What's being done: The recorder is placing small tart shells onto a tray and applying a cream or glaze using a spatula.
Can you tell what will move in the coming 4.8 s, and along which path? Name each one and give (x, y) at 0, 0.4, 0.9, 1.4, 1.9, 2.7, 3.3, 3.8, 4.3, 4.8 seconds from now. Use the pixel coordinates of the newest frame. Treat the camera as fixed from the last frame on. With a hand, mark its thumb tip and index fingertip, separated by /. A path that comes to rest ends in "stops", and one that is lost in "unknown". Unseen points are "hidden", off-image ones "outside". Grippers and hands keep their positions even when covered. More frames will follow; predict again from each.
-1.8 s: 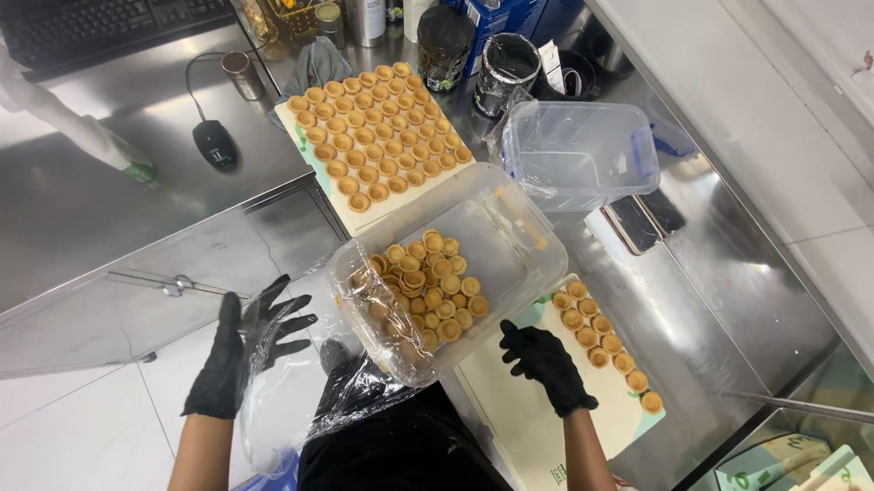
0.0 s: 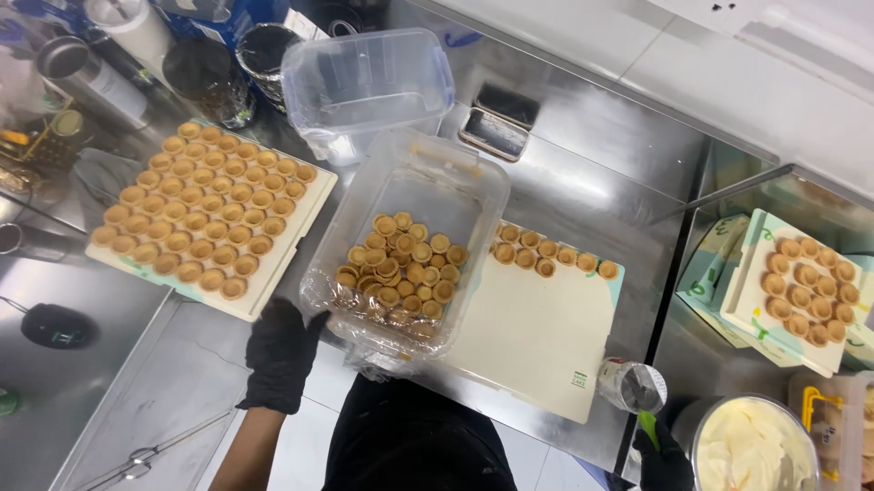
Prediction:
green-handled metal spatula: hidden (651, 431) (660, 466) (669, 469) (661, 457) (645, 451) (623, 426) (605, 405) (575, 369) (629, 388)
small round tart shell: hidden hidden (547, 294) (681, 386) (681, 395) (570, 273) stops
small round tart shell: hidden hidden hidden hidden hidden hidden hidden hidden (542, 290) (582, 291)
left hand: (330, 307)/(300, 293) (404, 254)/(404, 253) (538, 300)/(545, 273) (669, 389)/(673, 380) (660, 391)/(666, 380) (574, 289)/(571, 290) (433, 253)/(430, 255) (442, 259)/(438, 254) (538, 294)/(540, 300) (582, 305)/(583, 296)

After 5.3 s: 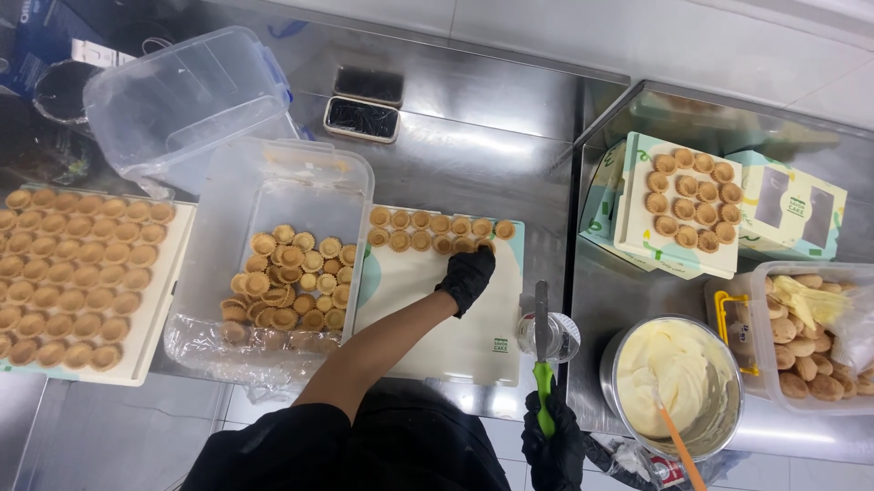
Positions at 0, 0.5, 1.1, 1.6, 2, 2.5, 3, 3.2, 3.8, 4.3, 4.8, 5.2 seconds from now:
green-handled metal spatula: (542, 359) (553, 358) (512, 350) (463, 342) (509, 357) (545, 367) (606, 401) (580, 401) (571, 363) (588, 393) (585, 402) (585, 388)
small round tart shell: hidden hidden hidden (434, 265) (468, 271) (511, 259) (507, 248) (508, 253) (508, 246) stops
small round tart shell: hidden hidden hidden hidden hidden hidden hidden hidden hidden (425, 249) (580, 326) (586, 334)
left hand: (481, 265)/(480, 257) (477, 269)/(474, 251) (297, 243)/(297, 237) (410, 274)/(415, 277) (446, 282)/(449, 286) (509, 270)/(510, 262) (506, 271)/(509, 263) (496, 269)/(503, 245) (317, 262)/(316, 256) (421, 266)/(419, 257) (567, 326)/(572, 327) (571, 336)/(576, 334)
right hand: (559, 399)/(541, 387) (569, 398)/(553, 380) (537, 387)/(516, 371) (478, 395)/(481, 357) (531, 396)/(513, 376) (570, 405)/(541, 386) (615, 443)/(591, 438) (603, 430)/(590, 420) (587, 389)/(575, 391) (611, 432)/(596, 423) (585, 452)/(601, 425) (584, 424)/(599, 402)

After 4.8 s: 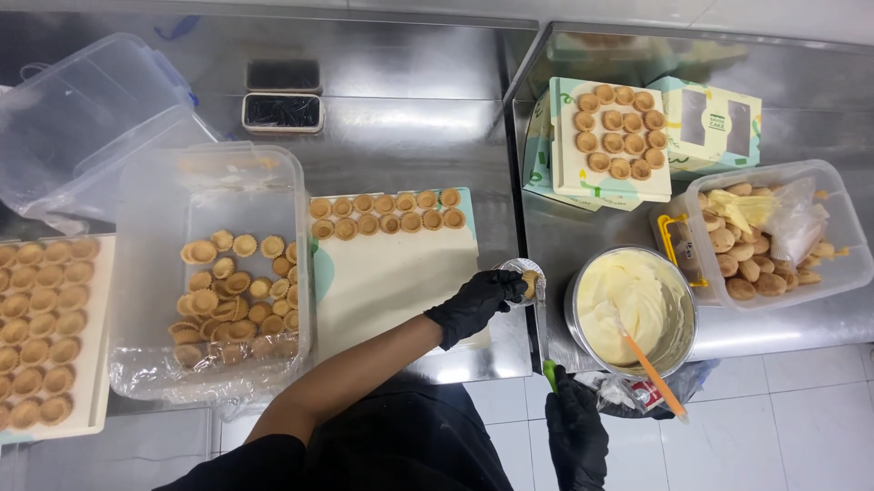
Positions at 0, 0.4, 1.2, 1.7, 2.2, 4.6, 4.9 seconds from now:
green-handled metal spatula: (545, 355) (544, 341) (531, 339) (534, 343) (525, 333) (554, 335) (538, 311)
small round tart shell: (529, 284) (534, 290) (460, 237) (467, 242) stops
left hand: (515, 286)/(521, 285) (520, 295)/(525, 292) (459, 257)/(456, 245) (450, 230)/(441, 193) (450, 233)/(444, 199) (257, 249)/(254, 245) (281, 265)/(275, 252)
right hand: (551, 400)/(562, 372) (548, 375)/(559, 352) (540, 374)/(541, 355) (545, 376)/(545, 359) (537, 367)/(538, 350) (577, 361)/(567, 347) (556, 332)/(552, 321)

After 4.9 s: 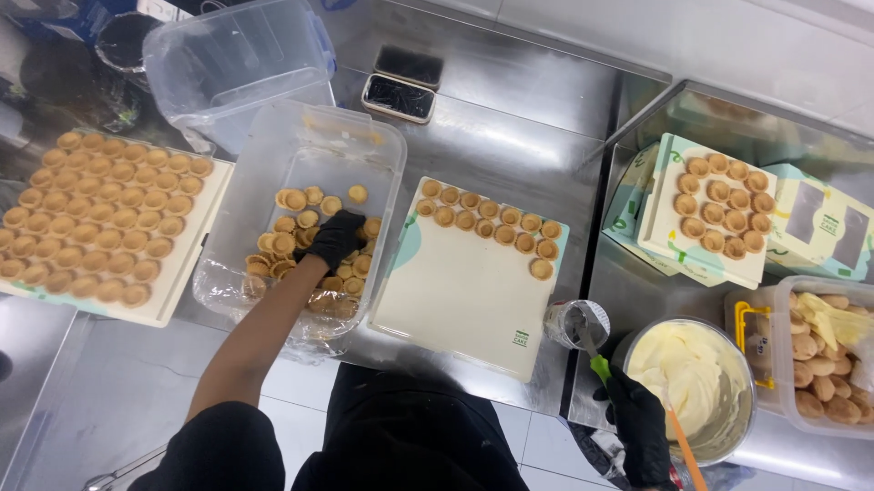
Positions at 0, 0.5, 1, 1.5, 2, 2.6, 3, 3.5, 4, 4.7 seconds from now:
green-handled metal spatula: (595, 356) (589, 357) (617, 397) (598, 392) (602, 391) (601, 388) (610, 361) (571, 358) (552, 358) (646, 383)
small round tart shell: hidden (364, 188) (566, 317) (579, 326) (536, 296) (546, 298) stops
small round tart shell: hidden hidden hidden hidden hidden hidden hidden (387, 209) (528, 286) (552, 325)
left hand: (364, 239)/(361, 225) (378, 209)/(371, 204) (569, 321)/(569, 320) (583, 329)/(583, 331) (536, 312)/(540, 302) (540, 320)/(547, 281) (346, 253)/(343, 249) (383, 226)/(385, 218) (511, 294)/(523, 291) (541, 332)/(553, 319)
right hand: (610, 383)/(607, 371) (606, 378)/(594, 380) (631, 450)/(629, 427) (598, 438)/(612, 406) (600, 430)/(613, 408) (602, 426)/(611, 404) (631, 403)/(613, 389) (596, 404)/(589, 375) (571, 412)/(574, 379) (648, 432)/(656, 406)

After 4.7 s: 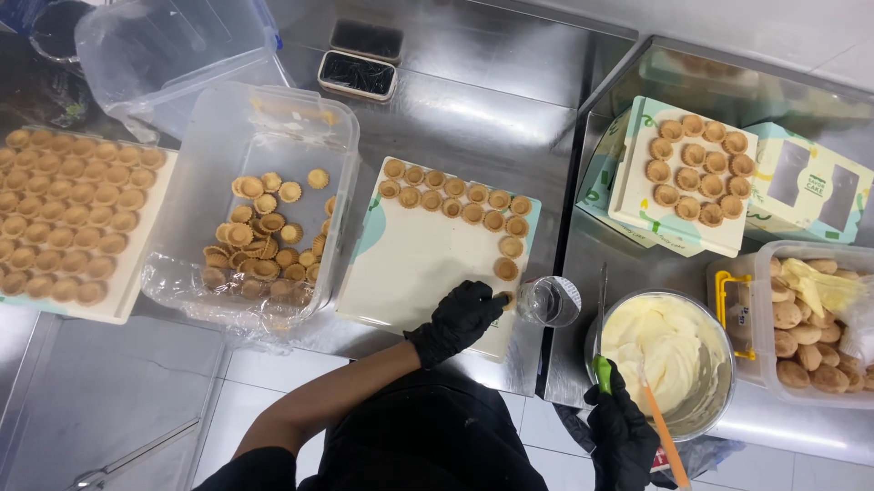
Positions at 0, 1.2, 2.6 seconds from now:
green-handled metal spatula: (601, 352) (562, 328) (567, 398)
left hand: (493, 306)/(504, 292) (321, 240)/(314, 237) (553, 317)/(556, 321)
right hand: (602, 400)/(610, 374) (579, 347)/(571, 343) (568, 448)/(580, 414)

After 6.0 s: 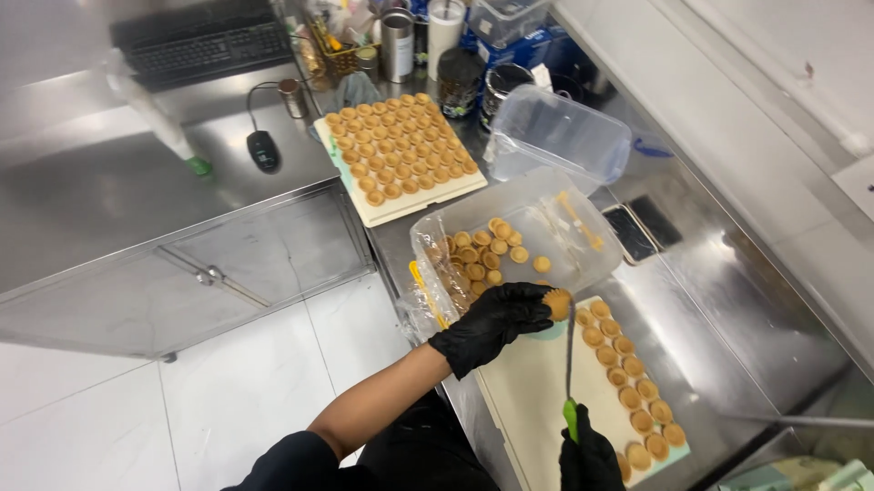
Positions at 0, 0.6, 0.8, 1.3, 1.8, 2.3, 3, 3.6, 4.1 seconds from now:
green-handled metal spatula: (569, 393) (576, 434) outside outside outside outside outside stops
small round tart shell: (556, 304) (572, 336) (591, 365) (599, 468) outside outside outside stops
left hand: (533, 307)/(544, 292) (549, 341)/(560, 325) (571, 360)/(584, 356) (575, 476)/(594, 483) outside outside (581, 489)/(613, 484) (641, 468)/(669, 464) (670, 398)/(703, 380)
right hand: (565, 446)/(573, 419) (580, 479)/(574, 467) outside outside outside outside outside outside outside

